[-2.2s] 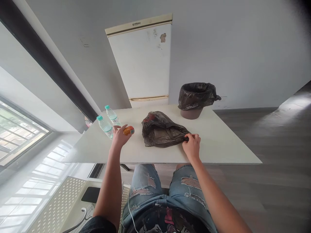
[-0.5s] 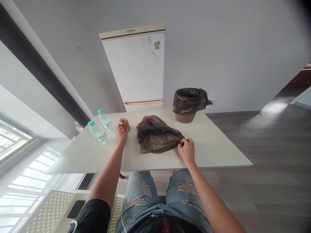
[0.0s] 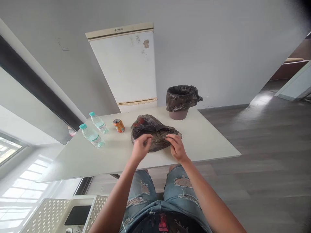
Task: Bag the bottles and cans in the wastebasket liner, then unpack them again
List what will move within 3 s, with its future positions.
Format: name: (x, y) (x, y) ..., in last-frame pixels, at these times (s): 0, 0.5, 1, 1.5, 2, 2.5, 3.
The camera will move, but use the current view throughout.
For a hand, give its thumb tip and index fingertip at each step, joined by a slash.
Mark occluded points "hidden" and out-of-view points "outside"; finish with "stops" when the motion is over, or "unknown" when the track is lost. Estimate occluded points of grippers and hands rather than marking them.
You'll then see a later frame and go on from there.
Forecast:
orange soda can: hidden hidden hidden hidden (148, 145) (142, 150) (113, 140)
loose black plastic bag: (155, 131) (154, 136) (148, 133) (153, 140) (157, 144) (157, 142) (153, 142)
left hand: (148, 139)/(151, 138) (143, 133)/(140, 129) (139, 127)/(138, 126) (144, 135)/(142, 133) (142, 136)/(143, 142) (135, 146)/(136, 140) (114, 138)/(108, 134)
right hand: (172, 145)/(165, 140) (162, 151)/(160, 153) (163, 149)/(160, 153) (163, 146)/(161, 145) (170, 143)/(168, 143) (172, 142)/(173, 145) (173, 142)/(172, 142)

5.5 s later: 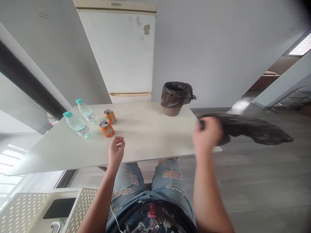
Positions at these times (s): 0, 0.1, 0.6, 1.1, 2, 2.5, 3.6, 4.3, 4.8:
loose black plastic bag: (248, 129) (188, 132) (138, 132) (150, 137) (139, 136) (143, 140) (148, 137) (162, 139) (169, 138)
left hand: (124, 141)/(123, 139) (128, 139)/(128, 138) (122, 138)/(120, 130) (148, 140)/(145, 133) (163, 133)/(162, 127) (141, 129)/(139, 123) (136, 145)/(137, 142) (121, 141)/(125, 140) (130, 139)/(134, 136)
right hand: (196, 128)/(193, 128) (157, 140)/(154, 139) (164, 121)/(164, 121) (176, 134)/(174, 133) (166, 138)/(163, 132) (165, 137)/(163, 131) (176, 145)/(182, 142) (195, 137)/(192, 135) (189, 134)/(191, 129)

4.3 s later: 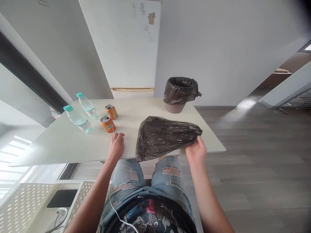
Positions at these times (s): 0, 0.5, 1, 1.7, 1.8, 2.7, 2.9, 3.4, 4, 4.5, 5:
loose black plastic bag: (164, 137) (171, 135) (160, 135) (158, 138) (159, 137) (160, 140) (158, 139) (160, 135) stops
left hand: (122, 137)/(126, 136) (131, 135)/(135, 133) (145, 138)/(147, 132) (152, 141)/(155, 135) (150, 140)/(153, 134) (141, 151)/(146, 150) (139, 139)/(140, 141) (151, 129)/(151, 123) (162, 138)/(161, 128) stops
right hand: (198, 136)/(195, 133) (192, 132)/(195, 128) (155, 142)/(155, 130) (158, 129)/(158, 122) (162, 128)/(160, 121) (178, 155)/(174, 153) (176, 144)/(174, 145) (171, 132)/(169, 135) (165, 134)/(160, 127) (164, 134)/(163, 126) (164, 135)/(164, 128)

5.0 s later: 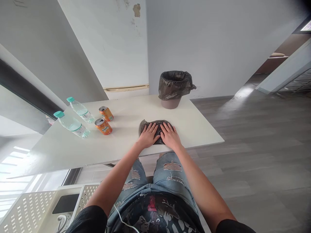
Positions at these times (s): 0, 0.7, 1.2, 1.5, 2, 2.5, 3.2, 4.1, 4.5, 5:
loose black plastic bag: (156, 131) (156, 131) (157, 132) (157, 132) (156, 132) (153, 138) (155, 145) (155, 136) (156, 134) (156, 133)
left hand: (160, 135)/(158, 126) (159, 136)/(158, 125) (140, 129)/(142, 128) (138, 134)/(139, 133) (134, 134)/(136, 134) (131, 139)/(134, 138) (137, 157)/(148, 146) (147, 133)/(145, 126) (150, 138)/(153, 138) (146, 134)/(149, 127)
right hand: (161, 132)/(161, 125) (161, 132)/(161, 125) (178, 128)/(175, 126) (175, 129)/(173, 128) (152, 142)/(151, 133) (154, 156)/(149, 147) (168, 151)/(159, 149) (166, 137)/(166, 129) stops

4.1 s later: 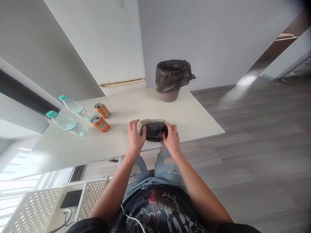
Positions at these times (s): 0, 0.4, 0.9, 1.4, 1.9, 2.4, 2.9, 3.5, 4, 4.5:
loose black plastic bag: (154, 131) (154, 129) (155, 128) (157, 127) (157, 135) (158, 135) (155, 133) (160, 131) (183, 121) (186, 122)
left hand: (145, 128)/(142, 121) (148, 133)/(151, 133) (143, 129)/(146, 123) (158, 132)/(160, 122) (158, 151)/(158, 135) (149, 137)/(152, 134) (152, 132)/(155, 128) (134, 127)/(138, 126) stops
right hand: (165, 132)/(164, 123) (165, 133)/(164, 125) (165, 132)/(164, 126) (166, 132)/(162, 124) (159, 152)/(158, 135) (161, 139)/(159, 131) (157, 136)/(150, 127) (147, 136)/(145, 128) (173, 121)/(172, 115) (175, 121)/(175, 115)

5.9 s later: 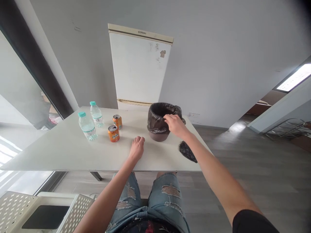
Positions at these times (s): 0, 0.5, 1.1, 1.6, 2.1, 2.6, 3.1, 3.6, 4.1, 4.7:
wastebasket with black liner: (162, 121) (153, 126) stops
clear bottle with teal cap: (87, 127) (87, 127) (87, 127) (87, 127) (95, 100) (155, 106) hidden hidden hidden hidden
clear bottle with teal cap: (97, 115) (97, 115) (97, 115) (97, 115) (97, 115) (97, 115) (97, 115) (97, 115) (99, 94) (158, 113)
left hand: (141, 143)/(144, 143) (141, 139)/(140, 134) (139, 141)/(140, 139) (90, 128)/(72, 126) (112, 108)/(90, 96) (162, 108)/(155, 99) (143, 105)/(144, 106) (93, 103)/(87, 98) (90, 85)/(86, 80) (160, 106)/(162, 101)
right hand: (166, 120)/(162, 120) (161, 134)/(173, 121) (165, 148)/(162, 146) stops

